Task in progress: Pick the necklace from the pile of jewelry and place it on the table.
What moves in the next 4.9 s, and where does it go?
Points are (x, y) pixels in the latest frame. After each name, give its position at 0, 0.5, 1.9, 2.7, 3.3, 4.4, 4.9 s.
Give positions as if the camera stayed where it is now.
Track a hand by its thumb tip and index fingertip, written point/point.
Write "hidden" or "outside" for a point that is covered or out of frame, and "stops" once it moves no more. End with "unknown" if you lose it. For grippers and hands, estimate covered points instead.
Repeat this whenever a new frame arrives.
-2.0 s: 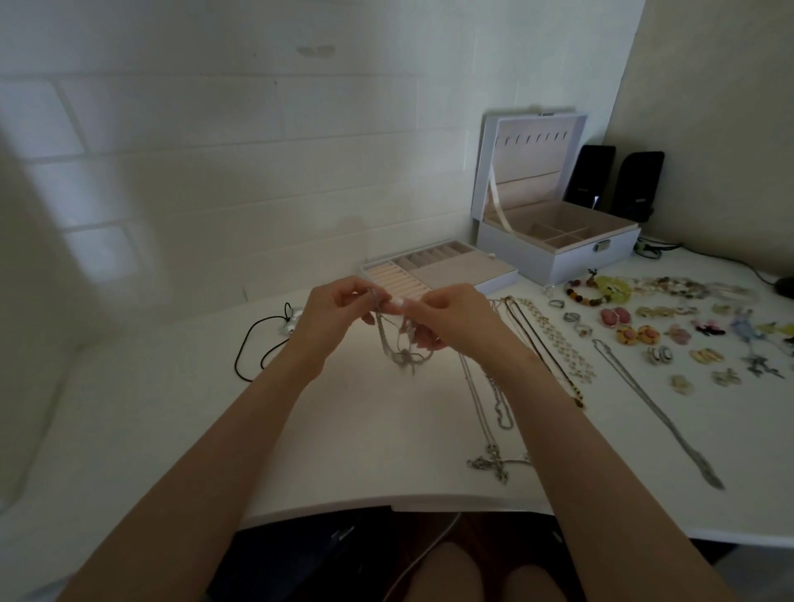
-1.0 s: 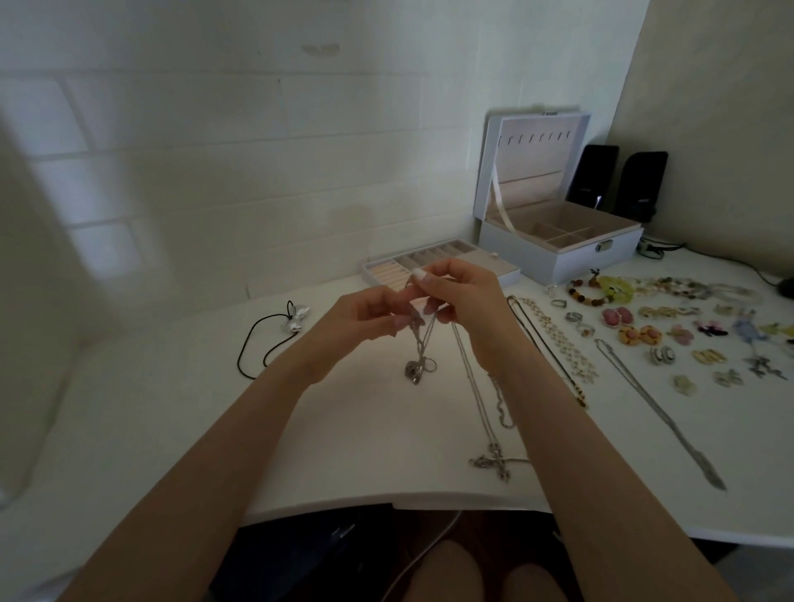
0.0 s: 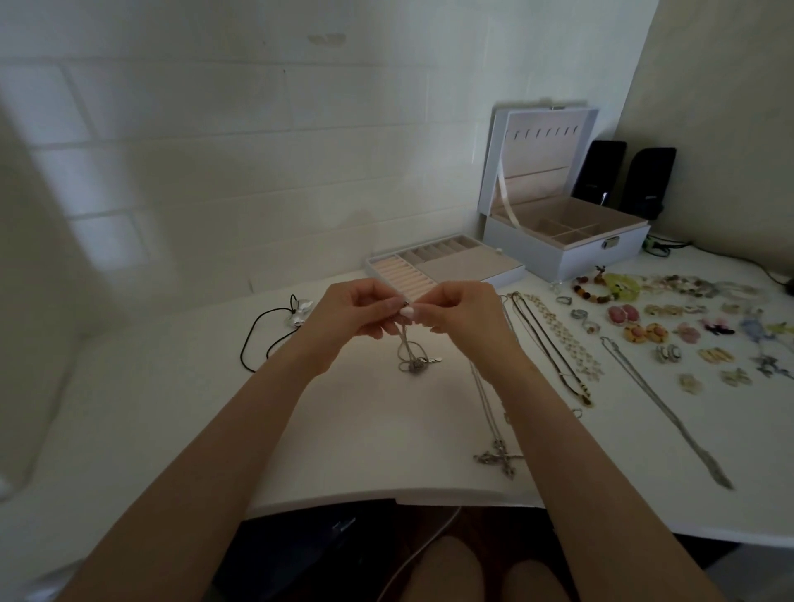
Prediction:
silver chain necklace: (412, 351) (411, 347) (411, 354) (412, 369) (426, 357) (458, 364) (465, 380)
left hand: (401, 303)/(403, 307) (401, 294)/(405, 305) (417, 326)/(418, 312) (407, 292)/(404, 312) (358, 287)/(363, 293) (415, 295)/(414, 303) (440, 298)/(439, 299)
right hand: (402, 310)/(411, 311) (424, 292)/(423, 293) (423, 293)/(422, 284) (410, 303)/(412, 315) (465, 265)/(475, 292) (443, 421)/(470, 413) (434, 456)/(421, 461)

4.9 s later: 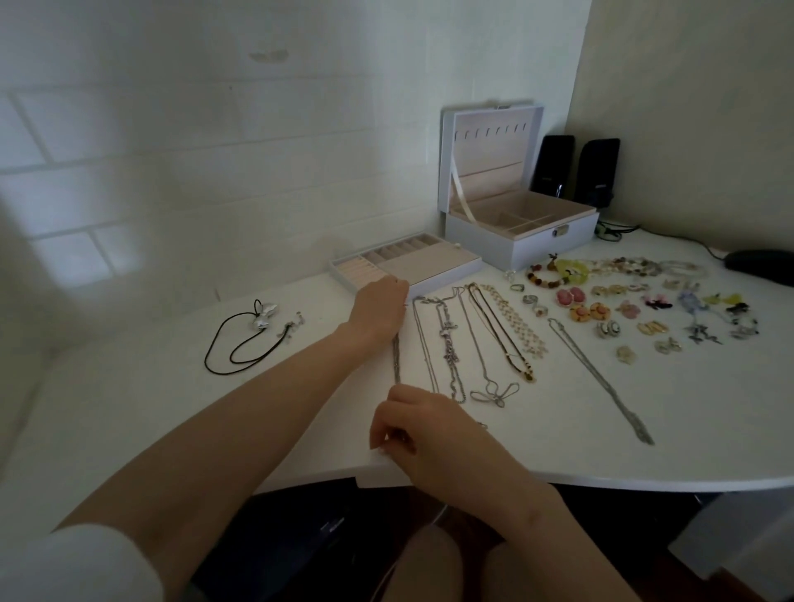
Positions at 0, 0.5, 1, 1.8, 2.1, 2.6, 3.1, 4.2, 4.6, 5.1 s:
silver chain necklace: (396, 360) (389, 359) (373, 390) stops
black cord necklace with silver bow: (246, 338) (246, 338) (222, 340) (250, 327) (266, 333) (314, 298) (311, 291) (319, 277) (309, 268) (335, 273)
left hand: (397, 293)/(398, 295) (403, 310)/(395, 296) (305, 309)/(284, 291) (270, 253)/(257, 260) (332, 297)/(327, 286) (292, 263)/(292, 263) (321, 309)/(331, 292) (281, 262)/(281, 266) (262, 220)/(270, 217) (306, 203)/(315, 197)
right hand: (381, 436)/(368, 441) (365, 431)/(362, 424) (363, 374)/(359, 378) (345, 317)/(340, 311) (329, 284)/(336, 280) (367, 295)/(358, 287) (351, 272)/(339, 249) (344, 284)/(336, 283) (341, 310)/(330, 296) (339, 331)/(344, 339)

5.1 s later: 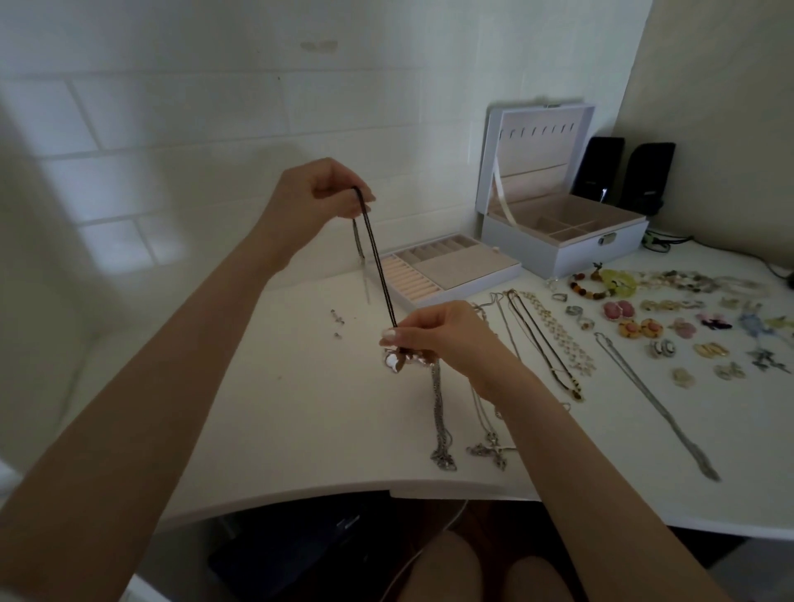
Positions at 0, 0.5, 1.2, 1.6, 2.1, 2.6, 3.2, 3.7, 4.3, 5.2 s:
black cord necklace with silver bow: (381, 276) (394, 325) (404, 322) (405, 338) (395, 356) (393, 357) (393, 359) (392, 365) (396, 364) (402, 370)
left hand: (354, 201)/(364, 195) (401, 269)/(397, 276) (396, 267)/(401, 271) (391, 294)/(402, 292) (403, 323)/(395, 316) (396, 302)/(393, 299) (345, 292)/(348, 295) (334, 288)/(352, 339) (387, 336)/(396, 330) (403, 307)/(404, 307)
right hand: (382, 336)/(386, 344) (377, 360)/(382, 371) (390, 339)/(391, 359) (391, 359)/(398, 369) (401, 377)/(412, 387) (405, 366)/(406, 360) (388, 352)/(393, 353) (382, 352)/(387, 355) (387, 373)/(389, 367) (424, 354)/(416, 353)

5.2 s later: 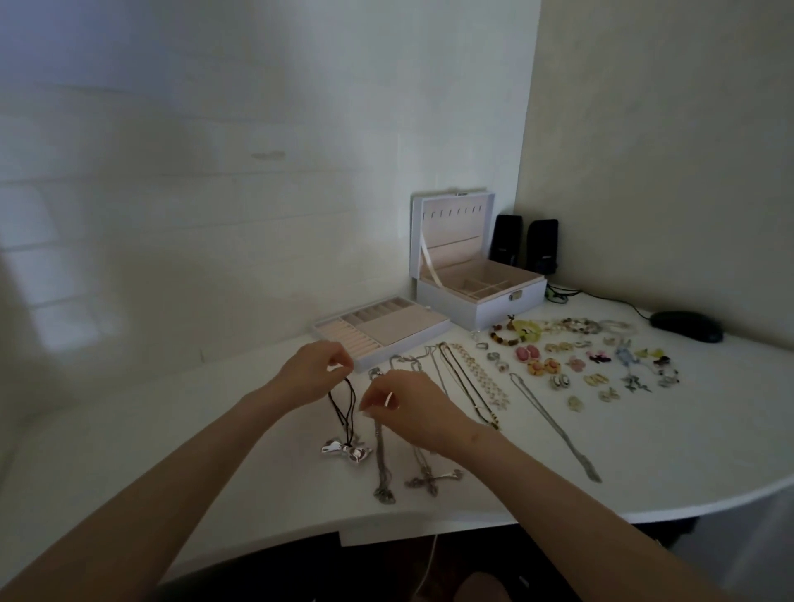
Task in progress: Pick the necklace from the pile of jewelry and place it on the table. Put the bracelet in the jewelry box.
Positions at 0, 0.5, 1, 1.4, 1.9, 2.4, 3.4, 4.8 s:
left hand: (348, 364)/(350, 364) (376, 349)/(366, 347) (332, 335)/(306, 312) (331, 340)/(303, 312) (324, 340)/(305, 327) (389, 335)/(380, 335) (471, 396)/(471, 382) (504, 331)/(510, 317)
right hand: (365, 402)/(359, 402) (412, 374)/(406, 377) (419, 364)/(413, 368) (408, 354)/(404, 356) (417, 358)/(412, 361) (454, 356)/(446, 356) (488, 434)/(491, 421) (515, 326)/(528, 328)

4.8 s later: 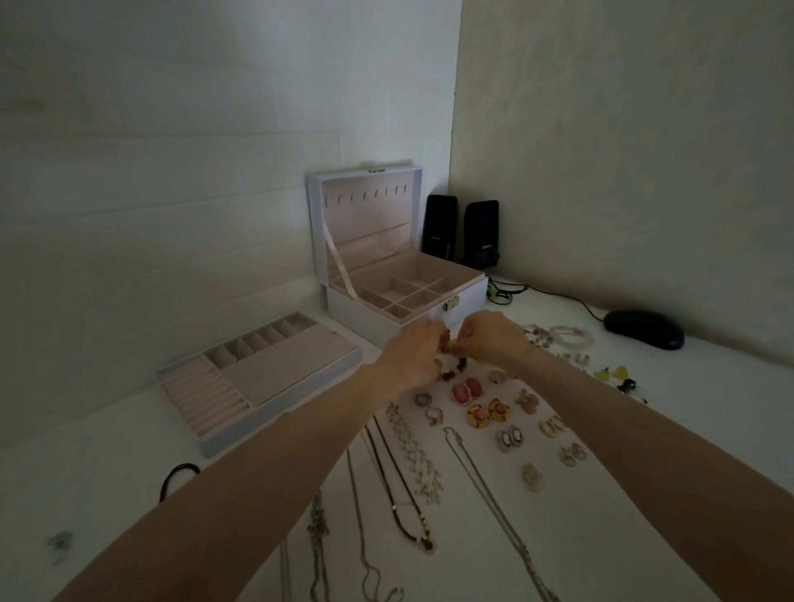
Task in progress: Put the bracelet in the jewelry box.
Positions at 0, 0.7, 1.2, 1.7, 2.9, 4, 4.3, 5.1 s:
yellow-green bead bracelet: hidden (403, 281) hidden hidden hidden (375, 303) stops
thin gold beaded bracelet: hidden hidden hidden hidden hidden hidden (484, 311) (484, 329)
white pearl bracelet: (486, 345) (486, 345) (486, 345) (486, 345) (486, 345) hidden hidden (464, 315)
left hand: (437, 356)/(444, 336) (385, 269)/(385, 265) (372, 266)/(368, 263) (421, 312)/(416, 305) (387, 284)/(378, 295) (474, 322)/(469, 324) (466, 288)/(463, 286) (451, 299)/(464, 301)
right hand: (451, 347)/(467, 349) (421, 276)/(422, 269) (403, 276)/(399, 276) (451, 328)/(452, 328) (411, 291)/(418, 295) (477, 342)/(478, 338) (484, 309)/(487, 313) (491, 333)/(489, 331)

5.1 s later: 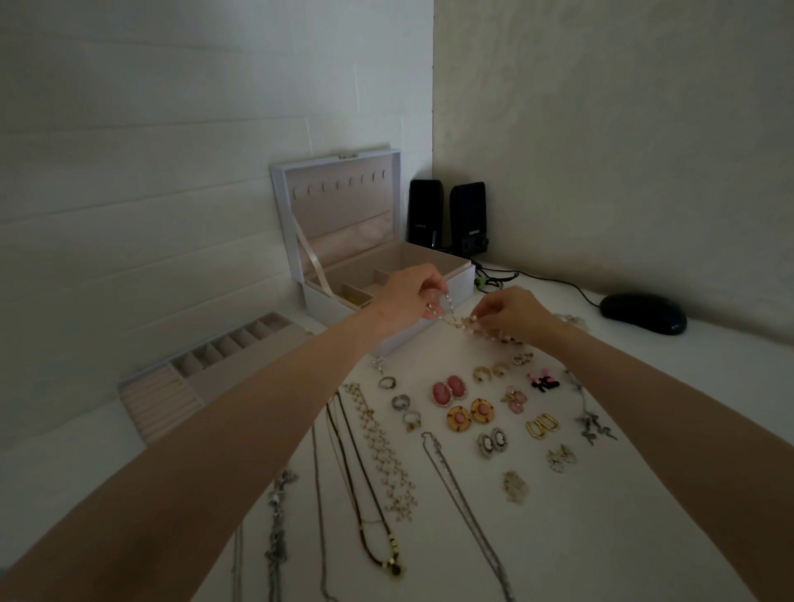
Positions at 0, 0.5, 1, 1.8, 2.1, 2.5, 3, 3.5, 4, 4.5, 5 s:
thin gold beaded bracelet: (469, 321) (483, 317) (425, 287) (408, 262) (405, 281) hidden hidden hidden hidden (402, 298) (402, 298)
white pearl bracelet: (447, 308) (440, 334) (470, 344) (470, 344) (470, 344) (470, 344) (470, 344) (461, 321) (430, 277) (380, 271) hidden
left hand: (431, 292)/(445, 292) (420, 324)/(431, 331) (424, 262)/(427, 265) (393, 258)/(394, 261) (398, 272)/(391, 285) (446, 302)/(444, 302) (450, 356)/(441, 348) (453, 289)/(446, 293) (412, 262)/(411, 254) (366, 259)/(379, 257) (394, 257)/(405, 260)
right hand: (478, 325)/(475, 322) (488, 300)/(484, 307) (462, 317)/(440, 301) (422, 261)/(421, 258) (418, 278)/(423, 284) (450, 268)/(443, 274) (479, 335)/(461, 337) (467, 308)/(474, 307) (446, 274)/(453, 263) (395, 264)/(388, 263) (436, 253)/(425, 252)

